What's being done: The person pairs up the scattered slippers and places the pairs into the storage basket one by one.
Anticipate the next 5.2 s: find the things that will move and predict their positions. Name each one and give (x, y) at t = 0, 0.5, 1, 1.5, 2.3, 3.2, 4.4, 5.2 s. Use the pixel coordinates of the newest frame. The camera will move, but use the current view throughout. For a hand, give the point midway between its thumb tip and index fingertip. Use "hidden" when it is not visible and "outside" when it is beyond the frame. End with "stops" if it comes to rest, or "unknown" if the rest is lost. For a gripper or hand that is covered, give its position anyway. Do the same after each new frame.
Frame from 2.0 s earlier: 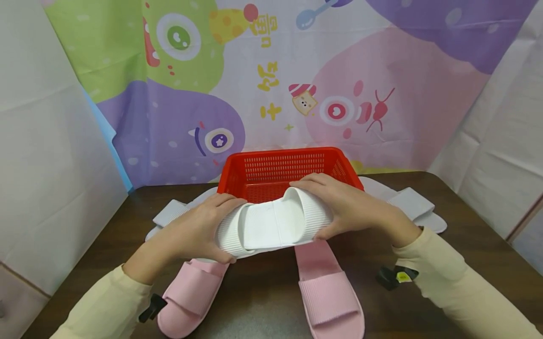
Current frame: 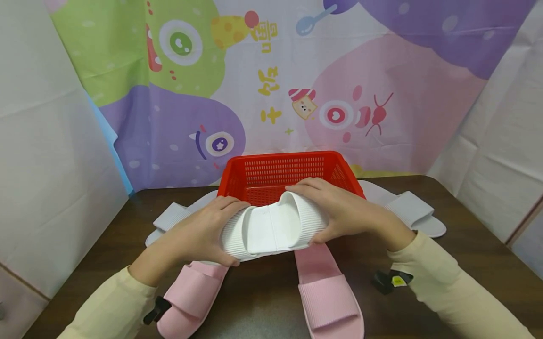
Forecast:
white slipper: (288, 225) (287, 225) (286, 225) (285, 225) (285, 224) (281, 226) (278, 222) (281, 217)
right hand: (293, 214) (292, 214) (289, 214) (286, 215) (285, 215) (279, 216) (274, 214) (304, 193)

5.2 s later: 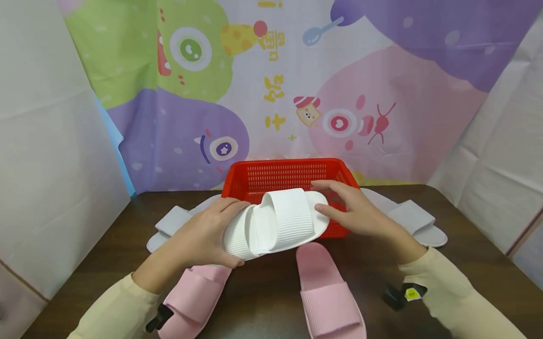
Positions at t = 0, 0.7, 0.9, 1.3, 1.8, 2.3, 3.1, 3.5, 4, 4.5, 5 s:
white slipper: (246, 233) (245, 233) (246, 233) (246, 230) (247, 219) (251, 212) stops
white slipper: (285, 221) (284, 222) (285, 222) (285, 221) (291, 212) (297, 206) (295, 209) (295, 208) stops
left hand: (247, 230) (246, 229) (246, 229) (247, 227) (236, 217) (219, 205) (226, 211) stops
right hand: (308, 198) (308, 212) (306, 217) (305, 216) (315, 208) (322, 202) (320, 203) (319, 202) (320, 202) (321, 202) (325, 199)

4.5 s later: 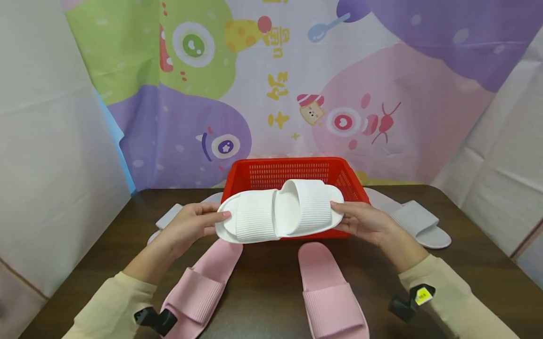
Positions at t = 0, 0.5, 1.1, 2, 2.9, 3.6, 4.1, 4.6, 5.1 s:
white slipper: (255, 216) (256, 212) (251, 210) (247, 208) (248, 201) (252, 198) (252, 195) (254, 196) (257, 190)
white slipper: (300, 209) (300, 205) (294, 200) (291, 198) (290, 190) (291, 188) (288, 188) (290, 188) (293, 184)
left hand: (230, 212) (229, 208) (225, 204) (220, 204) (221, 199) (224, 194) (224, 191) (226, 191) (231, 184)
right hand: (323, 202) (327, 199) (336, 191) (360, 181) (361, 187) (358, 190) (358, 192) (355, 193) (353, 194)

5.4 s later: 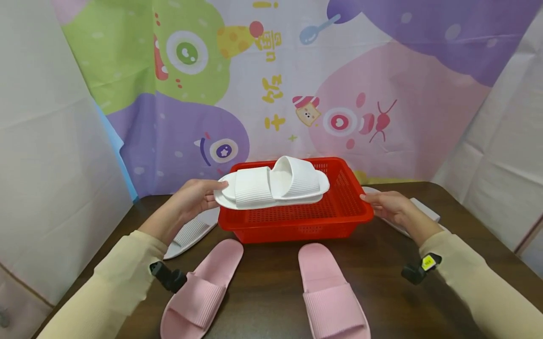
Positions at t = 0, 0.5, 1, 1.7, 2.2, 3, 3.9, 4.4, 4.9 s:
white slipper: (255, 188) (258, 185) (265, 180) (268, 167) (265, 166) (273, 167) (283, 168) (286, 172) (288, 175)
white slipper: (289, 181) (293, 177) (296, 176) (299, 163) (293, 162) (299, 166) (308, 166) (310, 171) (313, 174)
left hand: (228, 184) (232, 179) (239, 173) (242, 161) (239, 160) (248, 161) (259, 162) (263, 166) (265, 167)

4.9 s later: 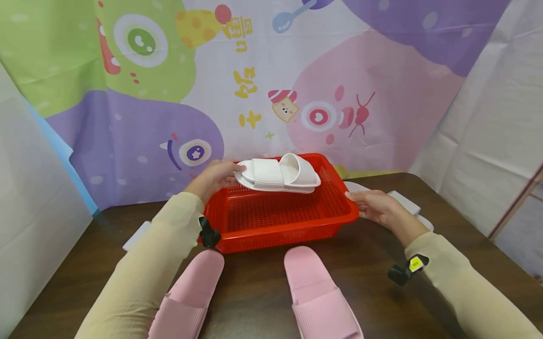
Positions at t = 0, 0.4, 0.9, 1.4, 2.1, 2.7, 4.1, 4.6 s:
white slipper: (267, 175) (268, 176) (266, 175) (267, 179) (269, 181) (268, 182) (258, 202) (258, 202)
white slipper: (294, 173) (294, 175) (292, 175) (292, 180) (294, 182) (293, 183) (287, 194) (287, 194)
left hand: (243, 168) (244, 169) (243, 167) (245, 170) (245, 172) (244, 172) (234, 172) (218, 177)

